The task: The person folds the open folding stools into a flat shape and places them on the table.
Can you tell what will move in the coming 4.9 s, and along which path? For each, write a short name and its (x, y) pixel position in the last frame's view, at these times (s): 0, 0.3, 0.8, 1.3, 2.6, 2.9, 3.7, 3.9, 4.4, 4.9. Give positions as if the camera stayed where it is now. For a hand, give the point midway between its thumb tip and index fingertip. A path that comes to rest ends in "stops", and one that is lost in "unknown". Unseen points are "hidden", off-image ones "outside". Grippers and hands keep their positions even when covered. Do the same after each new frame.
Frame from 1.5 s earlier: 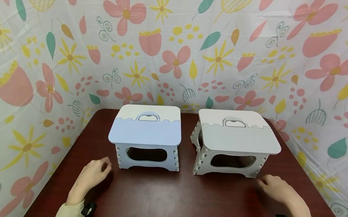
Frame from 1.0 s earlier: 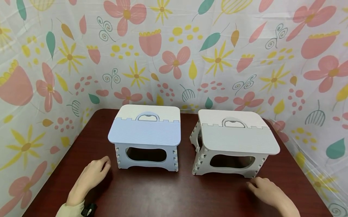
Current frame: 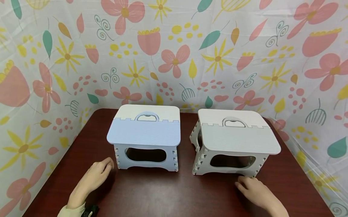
left hand: (118, 165) (118, 166) (119, 166) (122, 166) (123, 165) (123, 164) (128, 158) (128, 157) (130, 153) (132, 152)
right hand: (242, 186) (237, 184) (228, 183) (218, 183) (204, 178) (202, 177) (195, 176) (192, 175) (188, 170) (184, 168)

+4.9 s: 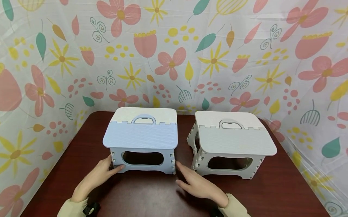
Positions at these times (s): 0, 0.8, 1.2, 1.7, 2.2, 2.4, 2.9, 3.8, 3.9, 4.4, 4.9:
left hand: (128, 156) (130, 158) (130, 159) (131, 160) stops
right hand: (182, 170) (177, 162) (174, 160) (172, 160) (170, 160) (170, 160) (171, 161) (171, 163) stops

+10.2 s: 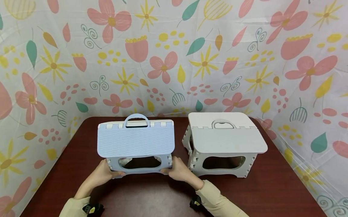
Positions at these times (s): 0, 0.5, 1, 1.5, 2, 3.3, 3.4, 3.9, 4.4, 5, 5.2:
left hand: (129, 162) (129, 163) (129, 164) (130, 164) (130, 164) (127, 171) stops

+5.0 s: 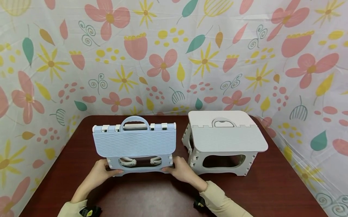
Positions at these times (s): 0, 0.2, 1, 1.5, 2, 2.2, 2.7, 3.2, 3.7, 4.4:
left hand: (127, 169) (127, 169) (125, 168) (125, 168) (125, 168) (124, 168) (121, 160) (124, 163) (124, 165) (124, 166)
right hand: (168, 168) (168, 168) (170, 170) (170, 170) (171, 171) (173, 171) (175, 162) stops

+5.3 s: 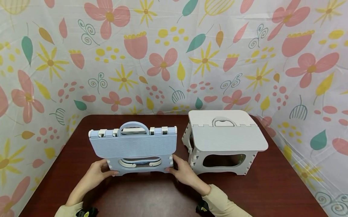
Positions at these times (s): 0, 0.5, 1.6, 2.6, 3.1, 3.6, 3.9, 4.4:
blue and white folding stool: (135, 148) (134, 148) (134, 147) (135, 144) (135, 140) (137, 138) stops
left hand: (124, 167) (123, 166) (121, 165) (119, 162) stops

